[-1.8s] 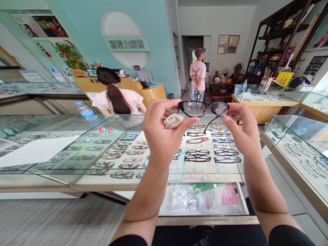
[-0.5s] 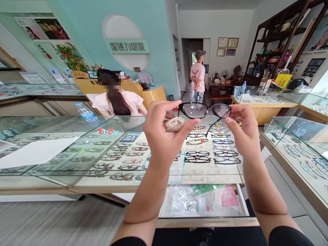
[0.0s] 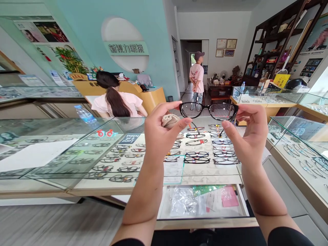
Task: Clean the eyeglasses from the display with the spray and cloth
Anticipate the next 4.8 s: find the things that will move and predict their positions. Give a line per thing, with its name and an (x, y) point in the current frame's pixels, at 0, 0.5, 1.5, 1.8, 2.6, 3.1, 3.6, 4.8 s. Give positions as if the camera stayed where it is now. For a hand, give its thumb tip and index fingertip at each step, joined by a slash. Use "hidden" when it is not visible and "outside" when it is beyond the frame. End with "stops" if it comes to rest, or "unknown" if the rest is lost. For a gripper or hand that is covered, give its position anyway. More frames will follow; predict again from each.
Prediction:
thick black-framed eyeglasses with orange tag: (208, 110) (209, 111) (207, 110) (206, 110) (207, 113) (209, 115) (208, 114) (216, 139)
beige cleaning cloth: (171, 121) (172, 122) (174, 123) (174, 124) (175, 126) (177, 127) (176, 125) (184, 148)
left hand: (193, 118)/(182, 104) (194, 118)/(183, 105) (198, 118)/(180, 96) (199, 119)/(175, 96) (202, 125)/(175, 100) (203, 126)/(180, 101) (203, 125)/(180, 101) (201, 131)/(199, 126)
right hand: (223, 120)/(235, 108) (226, 120)/(237, 109) (222, 126)/(237, 108) (223, 122)/(235, 106) (239, 111)/(233, 106) (242, 111)/(234, 106) (240, 112)/(233, 111) (211, 143)/(202, 131)

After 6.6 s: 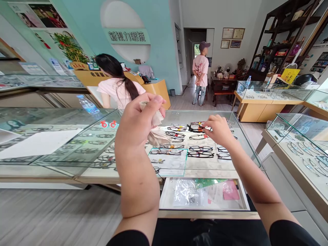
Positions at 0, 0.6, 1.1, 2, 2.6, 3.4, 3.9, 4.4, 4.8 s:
thick black-framed eyeglasses with orange tag: (199, 127) (198, 140) (200, 142) stops
thin-framed round eyeglasses with red tag: (199, 137) (198, 137) (197, 137) (199, 135) (207, 101) hidden hidden hidden hidden
beige cleaning cloth: (157, 130) (158, 133) (158, 133) (160, 132) (174, 135) (186, 135) (189, 122) (179, 135) (178, 135)
left hand: (167, 94)/(164, 105) (171, 99)/(167, 110) (173, 99)/(168, 111) (173, 100)/(167, 113) (191, 105)/(185, 115) (208, 120)/(198, 118) (209, 119)/(201, 121) (195, 111)/(189, 120) (198, 113)/(191, 121)
right hand: (205, 128)/(202, 128) (200, 141)/(201, 136) (201, 138)/(201, 140) (199, 139)/(199, 136) (212, 119)/(205, 107) (210, 131)/(201, 122) (210, 121)/(211, 126) (233, 111)/(231, 114) (216, 120)/(216, 123)

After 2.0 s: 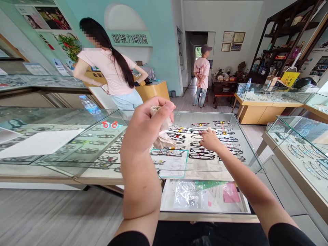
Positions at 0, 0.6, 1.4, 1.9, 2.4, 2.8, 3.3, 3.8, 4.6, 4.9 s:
thin-framed round eyeglasses with red tag: (200, 137) (208, 106) (200, 120) (212, 118) (235, 109) (218, 116) (205, 123) (205, 118) (246, 104) (244, 104)
beige cleaning cloth: (163, 133) (176, 136) (189, 136) (191, 123) (181, 136) (181, 136) (183, 139) (183, 134) (176, 129) (158, 129)
left hand: (177, 101)/(171, 114) (194, 107)/(187, 117) (211, 122)/(201, 120) (211, 120)/(203, 122) (197, 113)/(191, 122) (201, 115)/(193, 122) (207, 114)/(198, 126) (199, 110)/(189, 116) (185, 110)/(181, 113) (166, 116)/(162, 118)
right hand: (199, 141)/(200, 138) (214, 120)/(207, 109) (213, 132)/(203, 124) (213, 123)/(213, 128) (236, 113)/(233, 116) (218, 122)/(219, 125) (213, 134)/(215, 139) (215, 132)/(219, 135) (247, 121)/(253, 126) (247, 122)/(252, 127)

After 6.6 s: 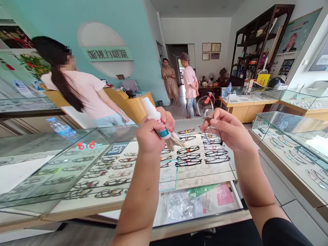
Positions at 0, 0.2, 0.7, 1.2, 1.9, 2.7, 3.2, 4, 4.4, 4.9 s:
thin-framed round eyeglasses with red tag: (208, 115) (203, 114) (192, 116) (188, 120) (188, 118) (188, 119) (188, 119) (201, 120) stops
beige cleaning cloth: (173, 141) (179, 147) (179, 147) (179, 144) (179, 144) (177, 143) hidden hidden hidden hidden
small white spray bottle: (156, 120) (166, 128) (166, 131) (164, 129) (163, 128) (167, 131) (174, 130) (151, 119) (141, 130) (144, 140)
left hand: (167, 123)/(161, 124) (164, 112)/(169, 136) (154, 106)/(172, 139) (150, 105)/(172, 135) (152, 101)/(170, 133) (163, 109)/(174, 137) (178, 116)/(178, 139) (161, 119)/(161, 124) (150, 128)/(147, 132) (151, 140)/(146, 140)
right hand: (208, 119)/(216, 123) (203, 122)/(209, 126) (192, 130)/(200, 132) (187, 132)/(196, 134) (188, 132)/(197, 134) (187, 131)/(196, 134) (188, 130)/(196, 133) (200, 117)/(205, 122) stops

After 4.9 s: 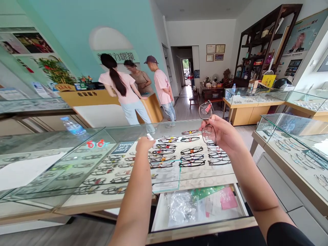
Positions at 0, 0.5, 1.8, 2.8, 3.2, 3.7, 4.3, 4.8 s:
beige cleaning cloth: hidden hidden (190, 141) (198, 144) (200, 143) stops
left hand: (156, 140)/(151, 140) (152, 133)/(145, 137) (194, 119)/(196, 124) (202, 123)/(201, 134) (210, 129)/(205, 133) (208, 133)/(207, 133) (213, 137)/(209, 135) (215, 143)/(211, 135)

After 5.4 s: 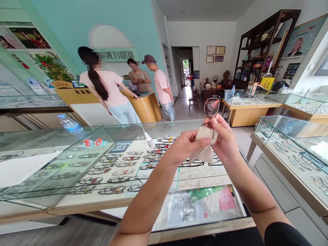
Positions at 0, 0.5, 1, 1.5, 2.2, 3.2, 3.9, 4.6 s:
thin-framed round eyeglasses with red tag: (211, 120) (209, 120) (208, 122) (207, 123) (207, 125) (194, 129) (201, 123) (201, 124)
beige cleaning cloth: (203, 143) (201, 142) (199, 145) (196, 148) (196, 144) (188, 138) stops
left hand: (217, 141)/(212, 140) (216, 142)/(210, 139) (212, 137)/(207, 140) (202, 127)/(202, 139) (207, 129)/(203, 135) (178, 107)/(194, 109) (195, 121)/(190, 121) (191, 117)/(189, 123)
right hand: (212, 117)/(214, 123) (209, 119)/(211, 125) (208, 121)/(210, 129) (207, 121)/(209, 130) (206, 123)/(207, 131) (194, 130)/(198, 133) (203, 120)/(205, 126) (202, 122)/(204, 127)

